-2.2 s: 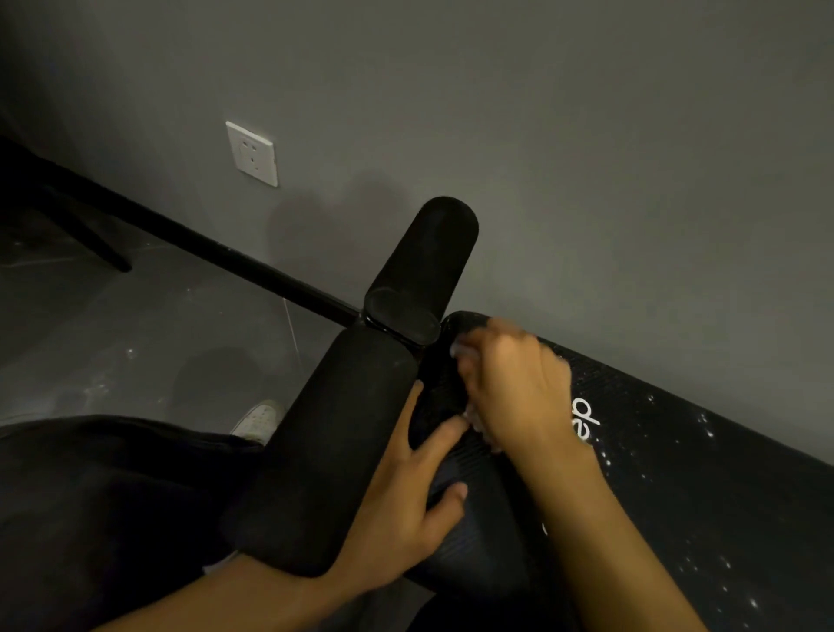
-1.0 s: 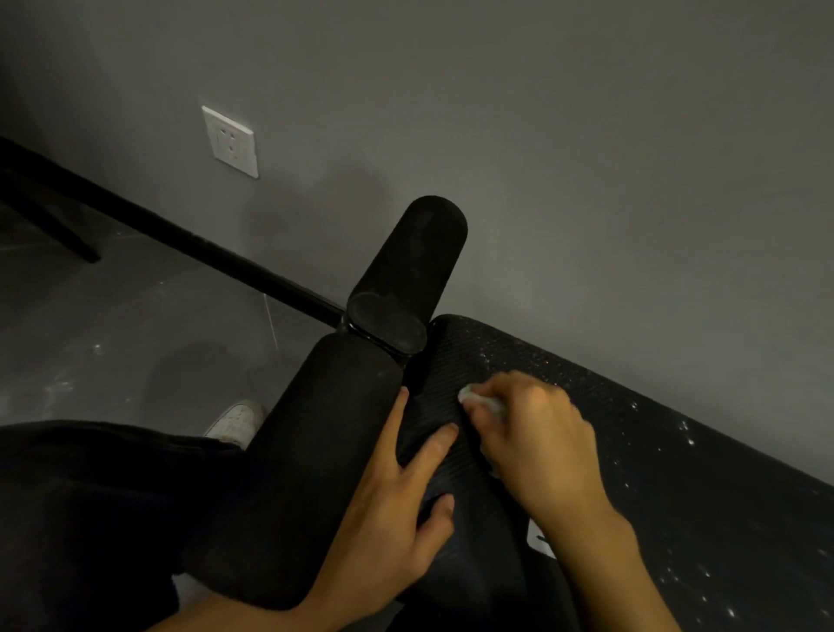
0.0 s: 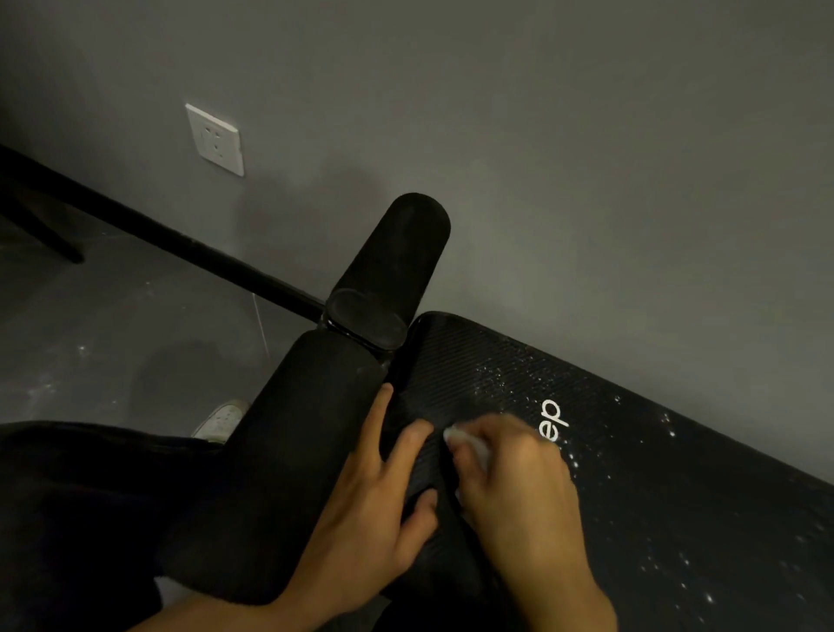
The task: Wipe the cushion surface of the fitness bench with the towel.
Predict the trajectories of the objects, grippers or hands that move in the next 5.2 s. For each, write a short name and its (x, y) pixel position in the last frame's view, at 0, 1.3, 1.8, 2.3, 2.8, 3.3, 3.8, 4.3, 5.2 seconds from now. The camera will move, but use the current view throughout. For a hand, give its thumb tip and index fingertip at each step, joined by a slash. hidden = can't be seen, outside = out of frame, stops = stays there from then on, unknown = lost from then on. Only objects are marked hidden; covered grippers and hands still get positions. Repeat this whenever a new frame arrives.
small white towel: (465, 446) (469, 603) (483, 493) (479, 481) (479, 485) (471, 460) (467, 426) (466, 376) (487, 524)
left hand: (455, 486)/(456, 412) (422, 471)/(434, 435) (429, 463)/(434, 429) (437, 463)/(441, 428) (437, 463)/(440, 430) (435, 466)/(443, 432) (438, 469)/(443, 437) (443, 470)/(450, 446) (454, 465)/(452, 425)
right hand: (451, 424)/(454, 424) (444, 601)/(460, 563) (465, 525)/(485, 470) (456, 499)/(477, 460) (466, 491)/(471, 465) (472, 430)/(475, 418) (481, 362)/(481, 365) (482, 312)/(484, 328) (489, 470)/(495, 455)

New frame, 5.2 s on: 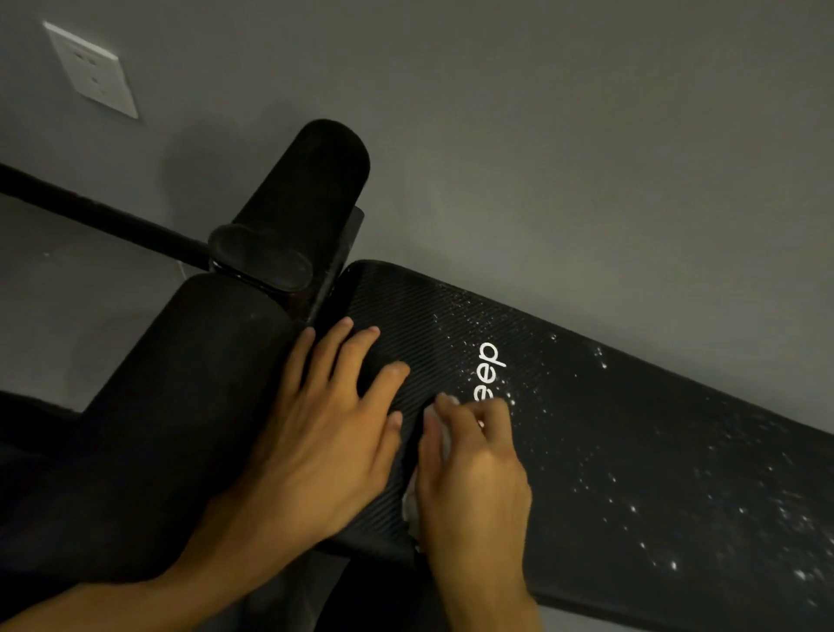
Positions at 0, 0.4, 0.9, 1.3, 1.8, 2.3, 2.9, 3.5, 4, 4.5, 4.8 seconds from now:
small white towel: (424, 469) (440, 451) (430, 430) (428, 393) (417, 357) (427, 375) (445, 354) (431, 440) (429, 542) (477, 528) (481, 524)
left hand: (388, 415)/(387, 377) (405, 421)/(403, 376) (406, 421)/(405, 376) (406, 420)/(401, 380) (406, 423)/(396, 380) (407, 426)/(400, 383) (407, 425)/(398, 385) (406, 423)/(397, 381) (409, 423)/(398, 378) (416, 435)/(417, 404) (460, 460)/(450, 398)
right hand: (424, 416)/(430, 402) (445, 400)/(453, 387) (446, 369)/(454, 360) (444, 323)/(447, 319) (429, 303)/(430, 299) (431, 312)/(430, 315) (461, 296)/(464, 302) (438, 394)/(437, 388) (414, 507)/(415, 505) (468, 482)/(465, 477) (475, 481)/(476, 474)

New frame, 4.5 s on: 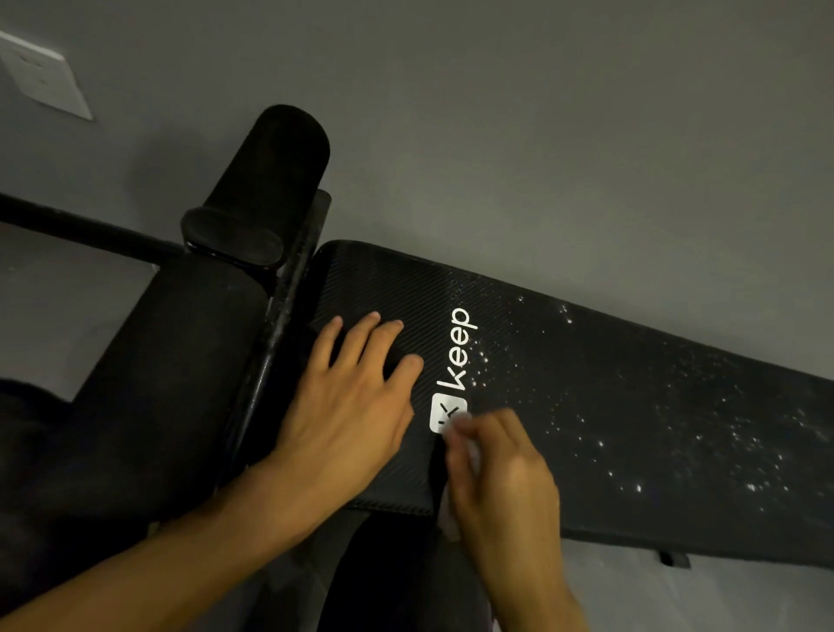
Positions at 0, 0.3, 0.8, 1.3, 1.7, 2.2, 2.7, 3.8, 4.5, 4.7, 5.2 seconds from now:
small white towel: (459, 469) (463, 466) (464, 445) (460, 403) (460, 404) (447, 349) (445, 310) (474, 457) (467, 385) (468, 395) (470, 331)
left hand: (399, 397)/(397, 370) (440, 414)/(428, 361) (438, 415)/(428, 363) (439, 414)/(427, 362) (438, 416)/(429, 363) (437, 417)/(414, 351) stops
right hand: (448, 430)/(446, 428) (454, 429)/(455, 424) (460, 397)/(459, 394) (467, 348)/(466, 346) (470, 346)/(468, 344) (452, 293)/(453, 291) (437, 289)/(438, 287) (472, 414)/(469, 409) (471, 352)/(464, 350) (480, 343)/(478, 336) (489, 274)/(490, 275)

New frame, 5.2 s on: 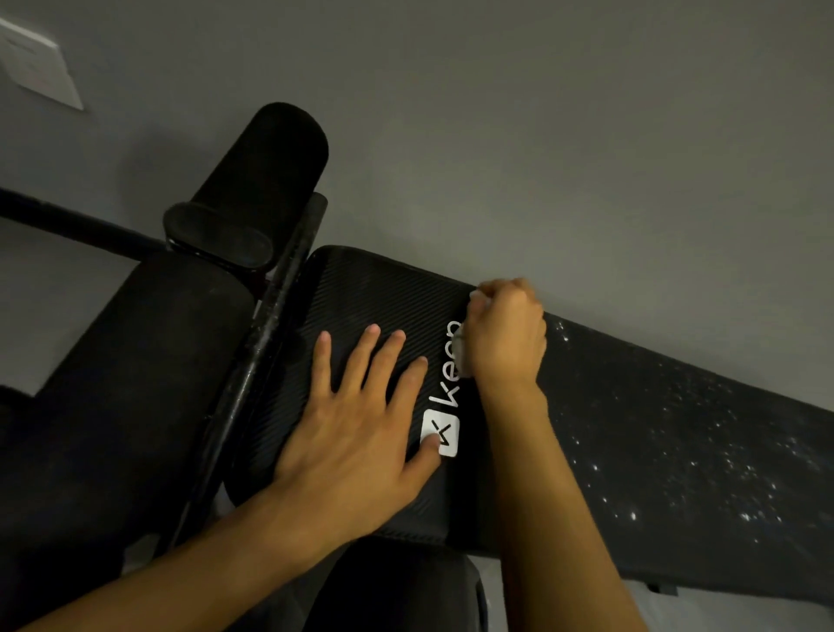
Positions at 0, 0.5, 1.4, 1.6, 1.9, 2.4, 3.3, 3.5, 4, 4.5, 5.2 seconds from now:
small white towel: (464, 344) (454, 342) (486, 480) (504, 528) (502, 478) (506, 469) (497, 455) (497, 378) (492, 353) (495, 384) (490, 439)
left hand: (430, 439)/(407, 369) (427, 435)/(408, 368) (421, 426)/(411, 372) (420, 432)/(415, 385) (424, 457)/(423, 417) (496, 442)/(480, 376) (478, 416)/(472, 365) (476, 419)/(471, 367) (477, 420)/(467, 373) (475, 420)/(453, 375) (460, 424)/(463, 380)
right hand: (486, 286)/(486, 288) (469, 288)/(466, 292) (486, 431)/(487, 422) (484, 505)/(484, 501) (506, 427)/(507, 413) (514, 417)/(511, 405) (500, 395)/(492, 393) (520, 316)/(516, 323) (499, 317)/(496, 319) (494, 340)/(489, 334) (482, 421)/(475, 413)

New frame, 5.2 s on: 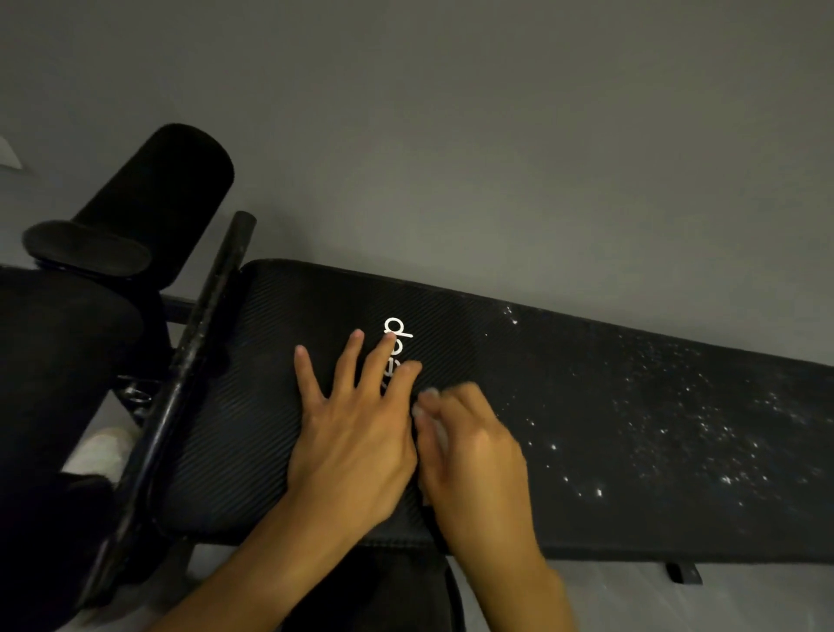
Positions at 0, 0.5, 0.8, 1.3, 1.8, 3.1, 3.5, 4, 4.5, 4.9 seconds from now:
small white towel: (431, 427) (451, 502) (466, 519) (504, 511) (494, 446) (520, 502) (518, 541) (535, 493) (548, 514) (562, 530)
left hand: (402, 418)/(407, 374) (399, 409)/(408, 370) (408, 416)/(414, 381) (451, 433)/(444, 397) (474, 435)/(468, 385) (469, 434)/(458, 390) (474, 447)/(467, 405) (497, 453)/(496, 399) (506, 456)/(500, 404) (513, 457)/(508, 403)
right hand: (419, 410)/(415, 404) (437, 471)/(432, 460) (448, 492)/(449, 478) (491, 473)/(489, 459) (498, 397)/(497, 386) (502, 469)/(494, 460) (496, 493)/(500, 483) (533, 449)/(536, 438) (536, 504)/(534, 483) (551, 509)/(548, 489)

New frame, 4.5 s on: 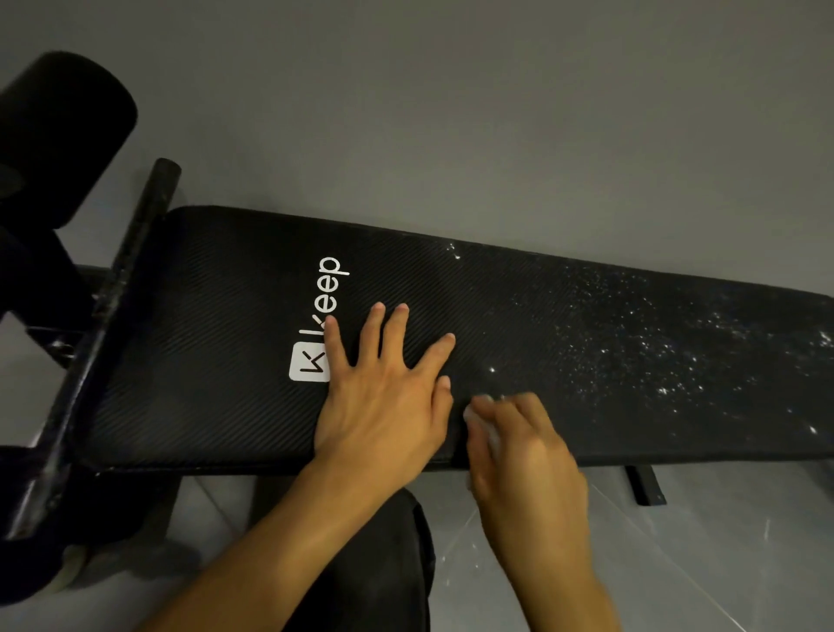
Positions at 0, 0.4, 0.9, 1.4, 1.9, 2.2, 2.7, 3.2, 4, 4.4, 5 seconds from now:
small white towel: (482, 427) (495, 441) (493, 439) (486, 403) (452, 404) (467, 399) (461, 314) (463, 318) (462, 315) (493, 418) (553, 452)
left hand: (442, 378)/(439, 333) (449, 378)/(447, 332) (442, 375)/(445, 332) (433, 370)/(439, 326) (427, 374)/(426, 329) (428, 378)/(429, 333) (437, 309)/(434, 270) (438, 312)/(436, 274) (438, 311)/(426, 281) (440, 320)/(431, 298) (499, 374)/(499, 342)
right hand: (469, 418)/(471, 402) (483, 421)/(484, 406) (485, 390)/(486, 381) (480, 348)/(482, 342) (443, 347)/(442, 338) (456, 326)/(457, 323) (451, 249)/(450, 257) (449, 254)/(444, 251) (447, 269)/(444, 268) (476, 368)/(471, 365) (531, 436)/(533, 428)

